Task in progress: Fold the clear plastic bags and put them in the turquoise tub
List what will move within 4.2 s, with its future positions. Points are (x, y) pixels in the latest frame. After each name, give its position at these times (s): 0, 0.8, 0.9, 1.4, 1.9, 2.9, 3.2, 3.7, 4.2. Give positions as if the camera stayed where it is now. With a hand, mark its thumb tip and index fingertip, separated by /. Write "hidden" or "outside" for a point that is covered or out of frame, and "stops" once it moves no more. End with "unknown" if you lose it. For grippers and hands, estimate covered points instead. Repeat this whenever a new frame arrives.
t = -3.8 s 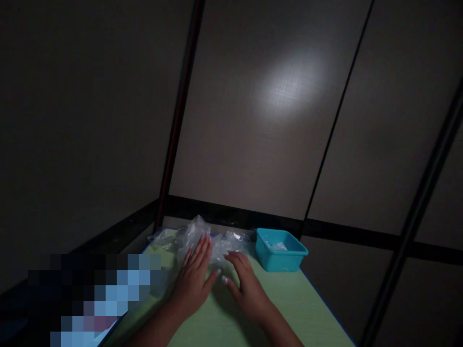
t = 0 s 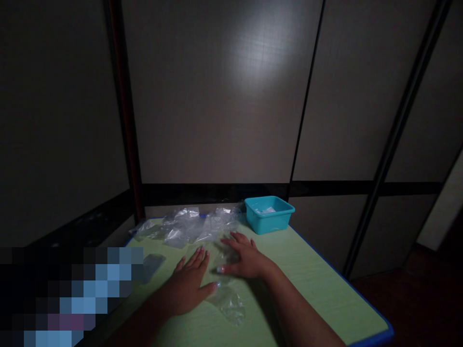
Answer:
right hand: (222, 269)/(224, 241) (225, 271)/(226, 241) (223, 280)/(219, 253) (225, 272)/(223, 253) (234, 245)/(241, 231) (225, 253)/(222, 254) (226, 263)/(226, 252) (227, 261)/(224, 242) (235, 241)/(234, 241)

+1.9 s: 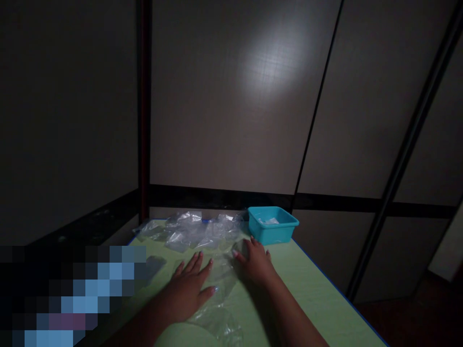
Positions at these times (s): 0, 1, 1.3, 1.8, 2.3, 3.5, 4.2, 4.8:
clear plastic bag: (220, 290) (217, 291) (218, 289) (216, 288) (218, 285) (218, 286) (221, 285) (222, 301)
right hand: (236, 255)/(243, 241) (226, 263)/(223, 264) (227, 273)/(227, 262) (228, 271)/(225, 251) (237, 251)/(236, 251) (227, 255)/(222, 254) (245, 243)/(248, 250) (217, 268)/(217, 249)

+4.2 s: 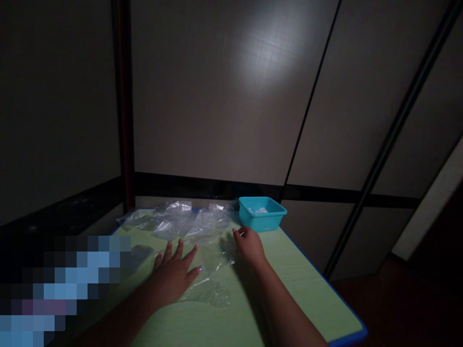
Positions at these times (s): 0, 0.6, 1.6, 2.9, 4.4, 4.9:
clear plastic bag: (210, 269) (210, 284) (208, 281) (210, 283) (208, 281) (205, 280)
left hand: (199, 267)/(196, 247) (206, 279)/(206, 251) (206, 280)/(204, 250) (208, 281)/(205, 252) (193, 260)/(191, 260) (195, 248)/(184, 256)
right hand: (234, 230)/(237, 236) (206, 254)/(207, 236) (220, 246)/(220, 234) (206, 257)/(202, 241) (225, 243)/(228, 232) (225, 244)/(228, 232)

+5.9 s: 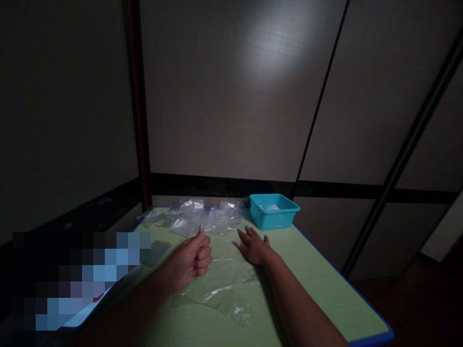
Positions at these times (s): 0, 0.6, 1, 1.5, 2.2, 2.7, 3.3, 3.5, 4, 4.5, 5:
clear plastic bag: (221, 277) (220, 277) (221, 277) (222, 277) (225, 270) (224, 267) (219, 269) (220, 269) (220, 277) (220, 278) (220, 274)
left hand: (205, 229)/(202, 247) (205, 229)/(212, 248) (208, 232)/(208, 250) (225, 267)/(215, 275) (235, 299)/(225, 296) (231, 277)/(221, 288) (226, 264)/(223, 276) (226, 261)/(222, 276) (218, 254)/(217, 253) (214, 258)/(210, 236) (216, 253)/(212, 234)

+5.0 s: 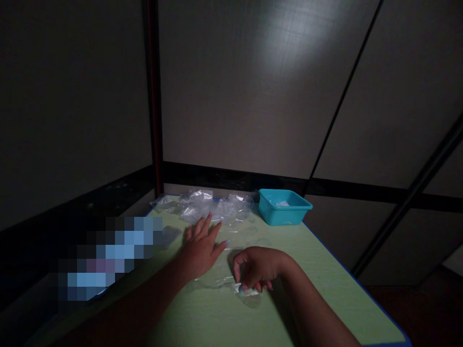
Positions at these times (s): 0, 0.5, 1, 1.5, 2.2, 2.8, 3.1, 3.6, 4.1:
left hand: (224, 243)/(222, 225) (235, 266)/(228, 265) (228, 288)/(222, 278) (225, 278)/(219, 276) (229, 270)/(218, 270) (230, 274)/(231, 251) (228, 279)/(235, 241) (230, 274)/(235, 239) (229, 247)/(227, 222)
right hand: (245, 296)/(238, 284) (246, 282)/(242, 280) (245, 280)/(242, 278) (237, 264)/(245, 272) (243, 263)/(243, 268) (245, 263)/(242, 265) (241, 260)/(241, 263) (241, 247)/(241, 239) (223, 266)/(225, 231)

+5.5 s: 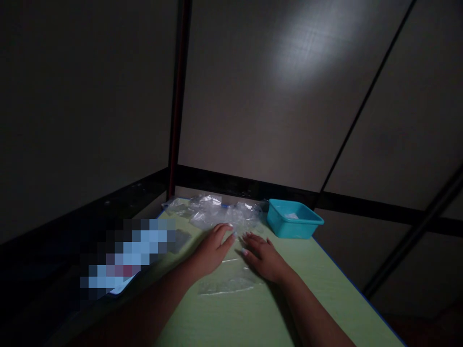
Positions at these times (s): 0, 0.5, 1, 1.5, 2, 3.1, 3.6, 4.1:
clear plastic bag: (231, 268) (244, 277) (248, 284) (246, 279) (244, 274) (241, 278) (237, 275) (243, 274)
left hand: (233, 237)/(235, 229) (241, 280)/(248, 255) (247, 289)/(256, 266) (245, 292)/(255, 269) (243, 287)/(254, 264) (242, 271)/(244, 247) (241, 262)/(242, 241) (243, 291)/(253, 263)
right hand: (244, 253)/(242, 237) (251, 272)/(249, 236) (257, 246)/(259, 241) (258, 240)/(260, 243) (258, 255)/(256, 254) (251, 250)/(245, 237) (243, 262)/(237, 240) (265, 240)/(266, 240)

